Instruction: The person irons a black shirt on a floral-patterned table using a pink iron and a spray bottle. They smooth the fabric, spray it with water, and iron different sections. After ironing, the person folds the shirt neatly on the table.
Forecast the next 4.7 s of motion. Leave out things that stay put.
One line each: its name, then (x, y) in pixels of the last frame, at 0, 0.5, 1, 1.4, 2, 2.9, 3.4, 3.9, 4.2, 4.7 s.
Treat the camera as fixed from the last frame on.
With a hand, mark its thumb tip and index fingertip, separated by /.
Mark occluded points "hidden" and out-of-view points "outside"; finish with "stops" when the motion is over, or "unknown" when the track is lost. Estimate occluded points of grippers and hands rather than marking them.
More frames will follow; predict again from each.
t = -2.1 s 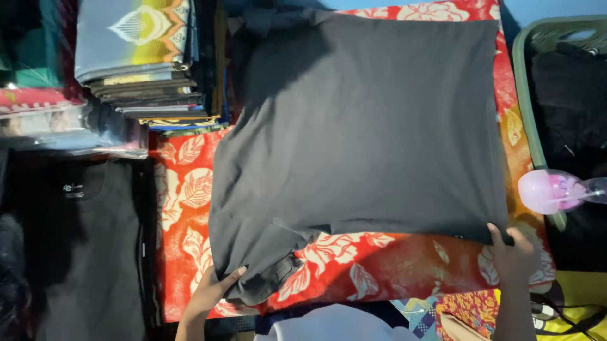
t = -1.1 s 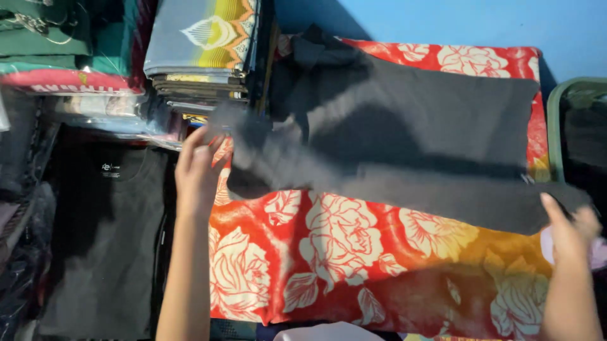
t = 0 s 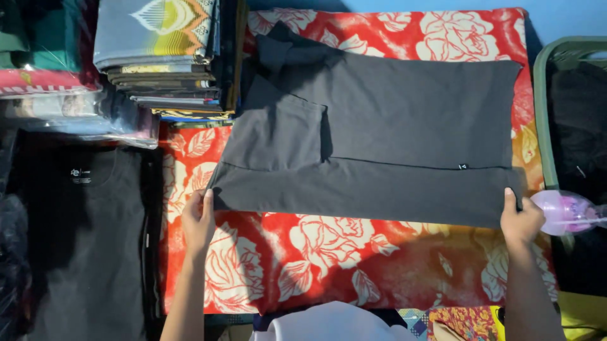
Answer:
black t-shirt: (370, 137) (367, 157) (367, 156) (379, 162) (383, 163) (377, 165) (369, 164) stops
pink and white iron: hidden hidden hidden hidden hidden hidden hidden outside outside (498, 260)
left hand: (209, 194)/(215, 196) (213, 231)/(208, 228) (217, 217)/(208, 224) (231, 205)/(217, 215) (267, 159)/(265, 133) (248, 218)/(256, 194) (262, 262)/(261, 227) (244, 247)/(255, 221) (240, 244)/(251, 219) (242, 246)/(250, 220)
right hand: (509, 191)/(516, 208) (505, 213)/(513, 227) (512, 215)/(520, 233) (488, 199)/(505, 195) (319, 167)/(330, 141) (322, 200)/(309, 188) (374, 262)/(378, 225) (371, 272)/(375, 242) (516, 296)/(573, 279) (501, 250)/(523, 245)

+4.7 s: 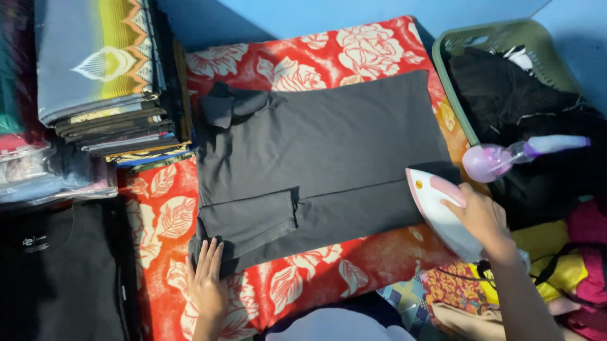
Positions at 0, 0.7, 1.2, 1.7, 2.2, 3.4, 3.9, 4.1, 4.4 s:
black t-shirt: (318, 166) (318, 166) (318, 166) (318, 166) (332, 161) (350, 196) (343, 196) (339, 198) (348, 197)
pink and white iron: (446, 210) (381, 199) (431, 179) (456, 104) (461, 105) (461, 105) (455, 106) (442, 98) (422, 69)
left hand: (220, 272)/(221, 243) (219, 274)/(216, 242) (220, 264)/(209, 241) unknown
right hand: (448, 203)/(463, 194) (367, 202)/(368, 186) (433, 153)/(442, 150) (451, 71)/(466, 77) (394, 188)/(390, 163) (483, 228)/(483, 204) (464, 100)/(488, 90) (452, 85)/(458, 74) (432, 58)/(430, 39)

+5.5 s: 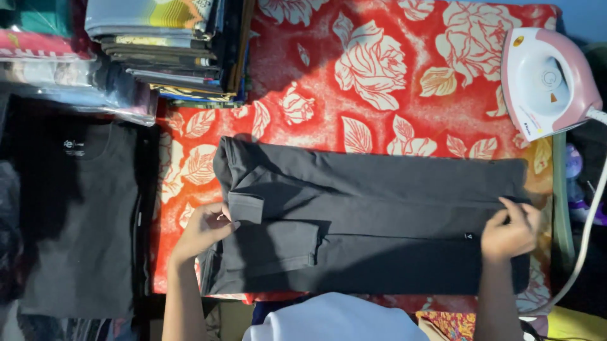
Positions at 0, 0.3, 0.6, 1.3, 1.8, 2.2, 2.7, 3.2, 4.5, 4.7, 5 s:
black t-shirt: (368, 220) (371, 227) (362, 224) (374, 213) (372, 211) (371, 206) stops
left hand: (232, 229)/(229, 228) (224, 219)/(225, 220) (233, 137)/(224, 148) (238, 135)/(220, 123) (265, 213)/(237, 202) (243, 209)/(243, 201) (252, 187)/(229, 168) (235, 174)/(234, 170) (237, 224)/(254, 204) (243, 187)/(241, 195) (240, 192)/(229, 187)
right hand: (505, 216)/(502, 200) (520, 237)/(512, 224) (522, 160)/(527, 169) (474, 157)/(490, 144) (358, 194)/(360, 177) (297, 182)/(302, 176) (306, 161)/(313, 160) (315, 154)/(322, 163) (321, 201)/(313, 196) (325, 173)/(321, 172) (321, 169)/(324, 167)

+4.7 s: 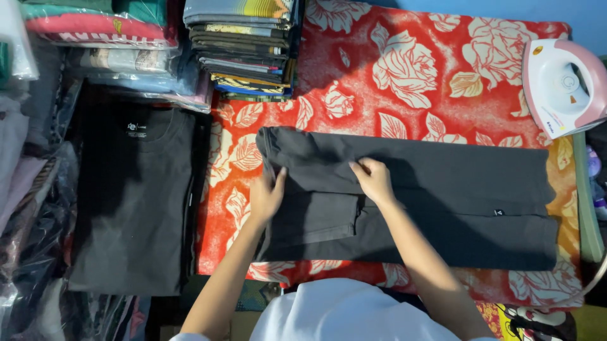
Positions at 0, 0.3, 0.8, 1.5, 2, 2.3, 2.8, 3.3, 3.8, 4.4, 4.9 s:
left hand: (281, 182)/(278, 190) (281, 184)/(271, 179) (273, 188)/(266, 179) (289, 170)/(291, 153) (272, 223)/(277, 195) (261, 146)/(246, 151) (251, 126)/(247, 134) (312, 157)/(301, 135) (349, 222)/(341, 179) (283, 176)/(273, 170) (281, 172)/(267, 163)
right hand: (355, 171)/(352, 170) (352, 167)/(354, 165) (353, 172)/(358, 163) (528, 190)/(512, 167) (548, 226)/(530, 193) (550, 169)/(548, 172) (576, 138)/(582, 143) (421, 170)/(425, 149) (398, 212)/(402, 181) (338, 168)/(346, 166) (343, 162)/(351, 165)

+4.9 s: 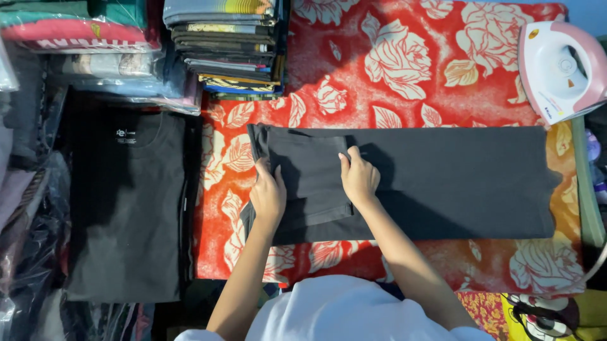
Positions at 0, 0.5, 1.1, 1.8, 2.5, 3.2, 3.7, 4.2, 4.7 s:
black t-shirt: (398, 184) (394, 192) (409, 186) (420, 186) (410, 180) (399, 180) (393, 185) (406, 183) (413, 186)
left hand: (280, 168)/(264, 159) (272, 153)/(257, 144) (273, 132)/(262, 131) (303, 139)/(293, 118) (317, 207)/(298, 187) (292, 185)/(280, 178) (291, 172)/(283, 171) (308, 197)/(296, 173) (310, 196)/(294, 168)
right hand: (342, 156)/(351, 158) (458, 161)/(469, 160) (521, 136)/(522, 126) (481, 136)/(495, 117) (322, 182)/(314, 154) (339, 138)/(335, 145) (338, 156)/(334, 162) (390, 195)/(387, 191) (422, 195)/(427, 193)

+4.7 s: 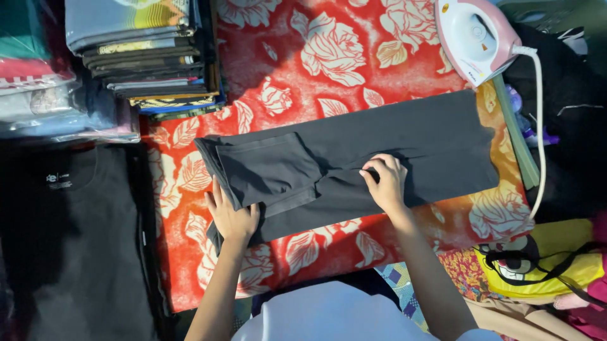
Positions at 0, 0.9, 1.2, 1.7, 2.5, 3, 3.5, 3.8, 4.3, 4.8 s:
left hand: (255, 199)/(233, 175) (343, 176)/(343, 147) (357, 169)/(359, 141) (370, 156)/(371, 142) (380, 187)/(374, 154) (386, 167)/(382, 150) (239, 149)/(208, 135) (196, 155)/(178, 142) (186, 150)/(174, 161) (246, 226)/(228, 226)
right hand: (361, 171)/(364, 169) (460, 153)/(462, 139) (471, 150)/(478, 145) (466, 138)/(465, 132) (458, 152)/(467, 130) (382, 131)/(384, 108) (435, 107)/(444, 86) (396, 108)/(402, 90) (333, 109)/(336, 90) (198, 147)/(209, 135)

